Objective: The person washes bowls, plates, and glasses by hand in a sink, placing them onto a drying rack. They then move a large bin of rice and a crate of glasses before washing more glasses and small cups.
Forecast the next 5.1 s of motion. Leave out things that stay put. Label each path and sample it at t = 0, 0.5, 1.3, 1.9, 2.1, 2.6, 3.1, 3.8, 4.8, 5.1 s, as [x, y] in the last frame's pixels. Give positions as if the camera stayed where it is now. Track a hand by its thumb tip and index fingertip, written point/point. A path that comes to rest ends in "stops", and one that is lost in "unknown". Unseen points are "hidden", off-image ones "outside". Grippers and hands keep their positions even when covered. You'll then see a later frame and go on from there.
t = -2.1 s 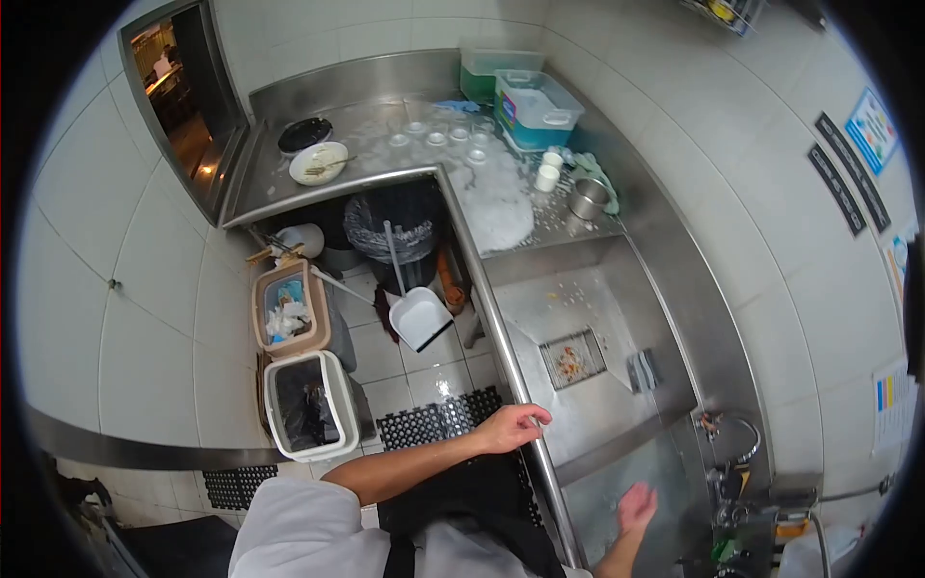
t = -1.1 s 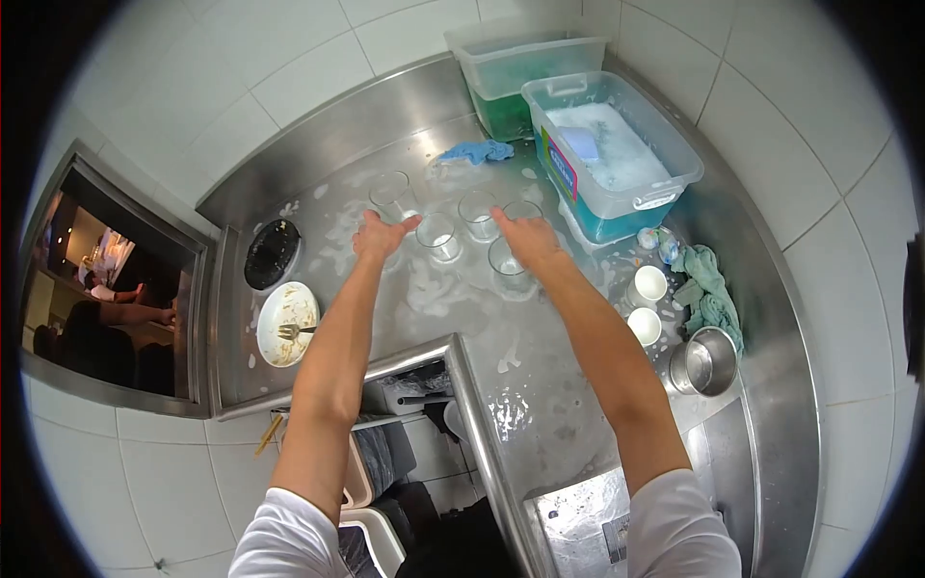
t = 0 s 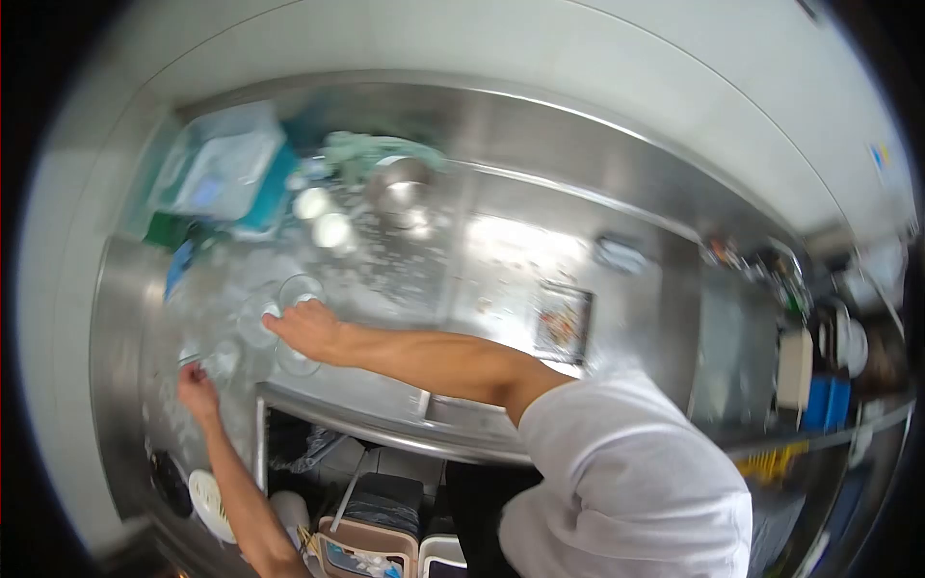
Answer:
bunch of three clear glasses: [286, 321] [734, 363] [718, 347] [659, 332] [721, 339] [697, 381] [781, 327] [788, 531] [788, 507] [791, 511]
bunch of two clear glasses: [207, 361] [356, 419] [597, 360] [524, 348] [585, 342] [716, 358] [639, 367] [794, 337] [798, 476] [794, 494]
left hand: [198, 368]/[195, 359] [394, 458]/[379, 443] [638, 360]/[641, 353] [589, 342]/[581, 330] [637, 343]/[632, 334] [751, 356]/[752, 353] [678, 379]/[672, 376] [810, 376]/[809, 359] [815, 486]/[815, 483] [809, 500]/[808, 496]
right hand: [293, 329]/[278, 319] [745, 381]/[751, 371] [739, 351]/[737, 342] [712, 336]/[699, 330] [761, 348]/[750, 338] [717, 373]/[713, 372] [805, 356]/[804, 352] [798, 535]/[799, 532] [794, 514]/[791, 521] [790, 519]/[800, 522]

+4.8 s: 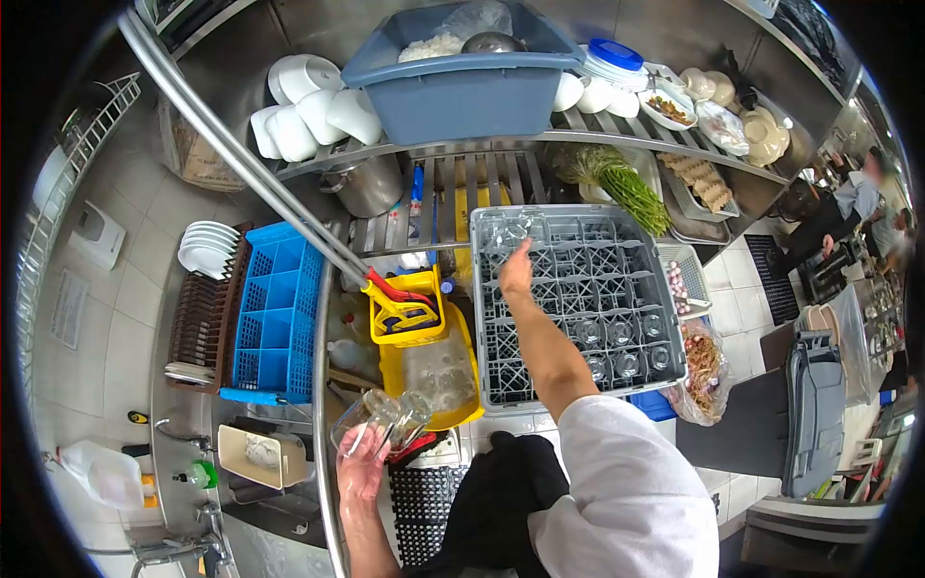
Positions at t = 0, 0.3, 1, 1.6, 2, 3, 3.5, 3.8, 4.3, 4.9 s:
bunch of two clear glasses: [382, 420] [439, 360] [492, 305] [443, 398] [422, 418] [507, 304] hidden hidden hidden hidden
left hand: [366, 430]/[361, 424] [422, 369]/[419, 362] [477, 313]/[477, 308] [435, 404]/[430, 407] [414, 427]/[412, 429] [491, 317]/[477, 305] [435, 479]/[423, 472] outside outside outside
right hand: [509, 255]/[528, 243] [512, 289]/[521, 245] [529, 253]/[553, 227] [526, 265]/[546, 233] [521, 259]/[537, 237] [515, 286]/[505, 277] [481, 343]/[466, 324] [398, 577]/[381, 571] [309, 559]/[314, 556] outside

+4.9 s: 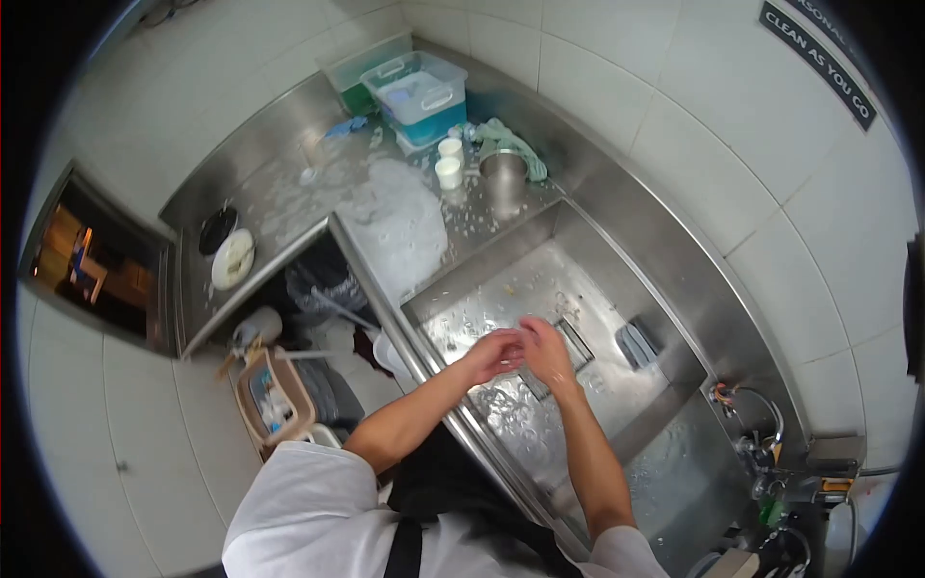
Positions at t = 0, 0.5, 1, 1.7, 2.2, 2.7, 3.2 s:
tall clear glass: [305, 163] [305, 163] [303, 165] [402, 171] stops
pair of small white cups: [449, 163] [444, 159] [440, 196] [431, 183] [431, 185] [451, 213] [582, 355]
left hand: [519, 335]/[524, 335] [334, 176]/[314, 171] [313, 157]/[305, 158] [404, 171]/[392, 151] [431, 190]/[433, 182] [449, 214]/[452, 208] [579, 356]/[582, 348]
right hand: [527, 326]/[524, 318] [442, 158]/[436, 155] [440, 201]/[435, 198] [454, 177]/[454, 170] [436, 179]/[436, 179] [620, 376]/[624, 375] [653, 481]/[645, 480]

